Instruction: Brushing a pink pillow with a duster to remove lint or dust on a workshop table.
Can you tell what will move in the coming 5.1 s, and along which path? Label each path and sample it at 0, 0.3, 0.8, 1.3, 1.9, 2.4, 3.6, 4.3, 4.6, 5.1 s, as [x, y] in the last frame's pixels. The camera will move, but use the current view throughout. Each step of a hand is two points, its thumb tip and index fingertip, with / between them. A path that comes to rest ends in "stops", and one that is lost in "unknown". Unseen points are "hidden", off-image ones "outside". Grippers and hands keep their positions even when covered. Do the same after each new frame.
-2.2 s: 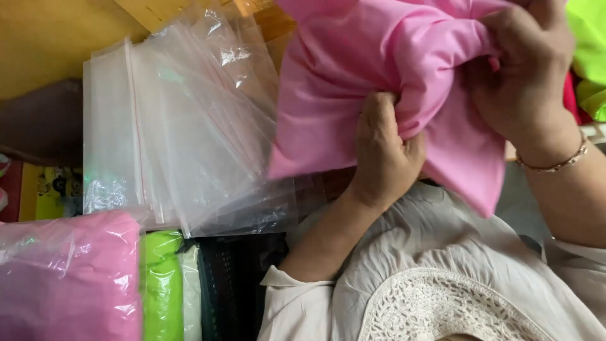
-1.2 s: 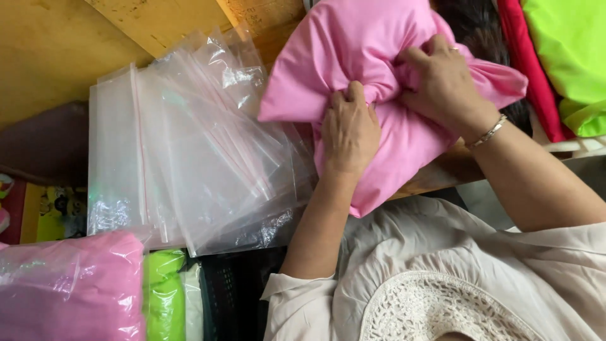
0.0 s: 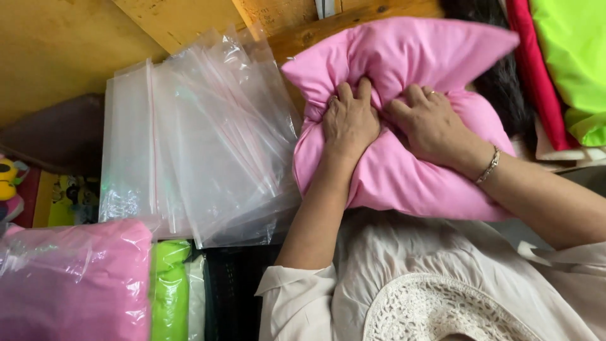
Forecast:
pink pillow: [398, 118] [397, 108] [404, 112] [410, 111] [414, 106] [404, 94] [417, 112] [389, 121] [396, 114] [395, 133]
left hand: [369, 106]/[364, 82] [356, 98]/[353, 78] [390, 113]/[360, 82] [379, 120]/[360, 84] [374, 116]/[356, 99] [375, 159]/[366, 123] [412, 146]/[382, 102] [359, 103]/[356, 81] [373, 103]/[348, 95] [366, 94]/[332, 62]
right hand: [388, 128]/[392, 114] [415, 101]/[408, 83] [394, 150]/[400, 102] [400, 140]/[418, 85] [409, 145]/[420, 119] unknown

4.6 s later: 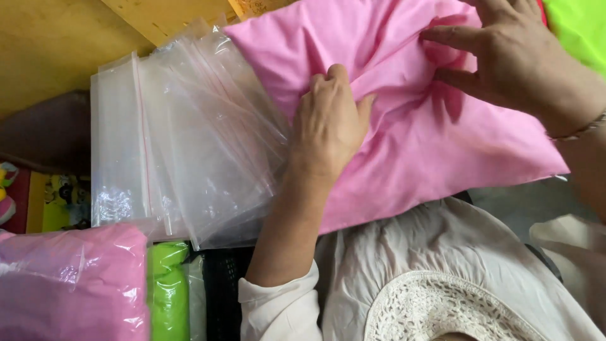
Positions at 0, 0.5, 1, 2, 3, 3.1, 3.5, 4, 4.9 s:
pink pillow: [398, 109] [396, 127] [394, 131] [411, 84] [398, 103] [391, 106] [395, 110] [401, 85] [381, 97]
left hand: [374, 98]/[347, 89] [365, 87]/[329, 53] [363, 90]/[342, 70] [293, 50]/[280, 37] [351, 84]/[326, 69] [349, 86]/[325, 64] [356, 85]/[323, 46] [378, 85]/[380, 88] [351, 63]/[344, 50]
right hand: [442, 75]/[426, 40] [367, 87]/[368, 47] [363, 80]/[383, 85] [470, 29]/outside [415, 73]/[435, 23] [395, 88]/[417, 39] [455, 67]/[462, 32] [494, 61]/[486, 40] [403, 74]/[401, 67]

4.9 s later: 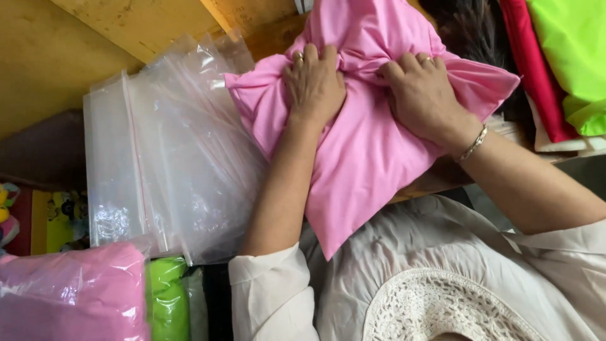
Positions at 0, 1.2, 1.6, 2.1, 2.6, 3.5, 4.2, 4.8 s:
pink pillow: [369, 104] [377, 107] [375, 111] [373, 112] [374, 111] [390, 95] [358, 100] [372, 99]
black feather duster: [472, 36] [472, 36] [472, 36] [472, 36] [472, 36] hidden [463, 34] [521, 56]
left hand: [338, 72]/[330, 60] [365, 70]/[335, 58] [365, 76]/[340, 60] [361, 85]/[337, 56] [359, 85]/[335, 63] [312, 49]/[310, 46] [370, 111]/[338, 66] [412, 135]/[406, 118]
right hand: [390, 81]/[387, 74] [390, 103]/[402, 96] [402, 88]/[392, 85] [371, 112]/[375, 66] [393, 81]/[397, 51] [440, 38]/[424, 40] [463, 86]/[479, 74] [528, 20]/[528, 35]

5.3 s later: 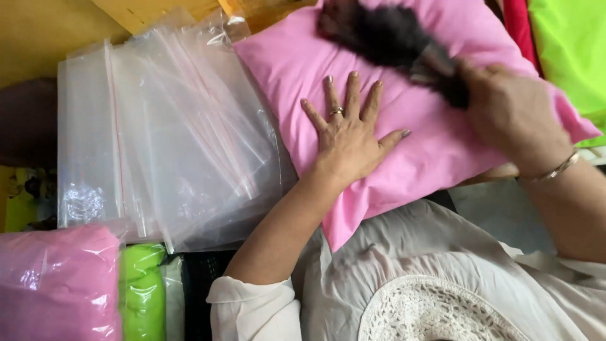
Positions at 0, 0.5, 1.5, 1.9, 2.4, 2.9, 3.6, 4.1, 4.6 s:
pink pillow: [398, 104] [398, 98] [363, 108] [380, 109] [375, 106] [371, 110] [384, 112] [382, 110] [351, 106]
black feather duster: [398, 43] [398, 44] [427, 32] [437, 28] [428, 25] [392, 74] [498, 35] [433, 31] [348, 13]
left hand: [406, 129]/[376, 80] [407, 130]/[379, 82] [311, 106]/[285, 100] [358, 89]/[326, 53] [360, 94]/[323, 61] [356, 94]/[319, 72] [361, 94]/[319, 65] [305, 60]/[311, 64] [334, 105]/[331, 121]

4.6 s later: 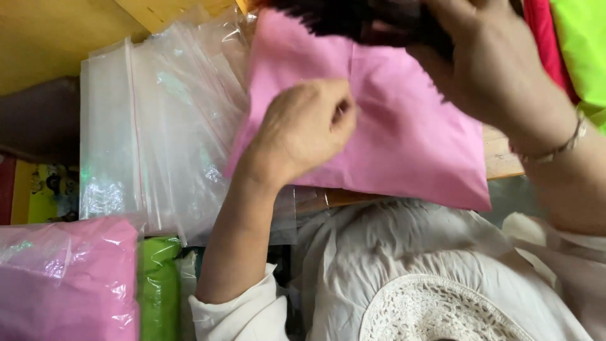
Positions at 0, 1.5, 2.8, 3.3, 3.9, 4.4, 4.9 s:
pink pillow: [365, 109] [373, 111] [392, 116] [391, 112] [378, 126] [370, 129] [368, 126]
black feather duster: [365, 19] [470, 38] [379, 77] [477, 32] [377, 30] [467, 47] [496, 48]
left hand: [348, 108]/[345, 123] [414, 142]/[379, 89] [413, 152]/[376, 123] [334, 67]/[315, 49] [341, 95]/[315, 79] [371, 101]/[347, 62] [369, 105]/[345, 66]
right hand: [419, 49]/[421, 4] [525, 110]/[519, 74] [462, 108]/[442, 80] [524, 79]/[525, 45] [448, 73]/[436, 34] [524, 108]/[513, 65] [536, 112]/[529, 69]

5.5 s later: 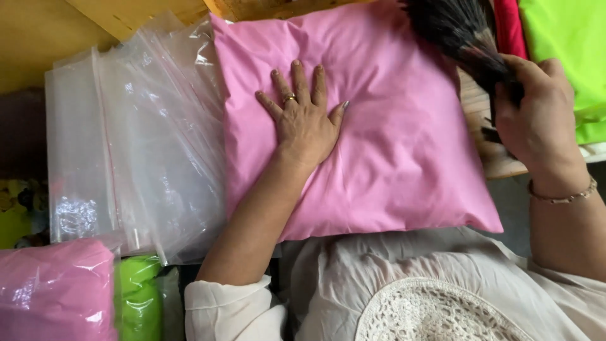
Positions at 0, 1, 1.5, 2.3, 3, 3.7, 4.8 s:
pink pillow: [346, 123] [321, 136] [325, 131] [328, 132] [322, 127] [353, 117] [347, 120]
black feather duster: [459, 36] [370, 20] [424, 41] [318, 104] [424, 34] [429, 19] [346, 84]
left hand: [345, 106]/[319, 67] [319, 91]/[277, 66] [344, 96]/[312, 63] [342, 104]/[319, 90] [342, 94]/[310, 66] [260, 61]/[250, 62] [346, 111]/[321, 75]
right hand: [500, 90]/[500, 54] [424, 56]/[416, 11] [488, 102]/[471, 63] [407, 120]/[383, 95] [460, 78]/[460, 60] [452, 56]/[453, 37] [437, 138]/[418, 104]

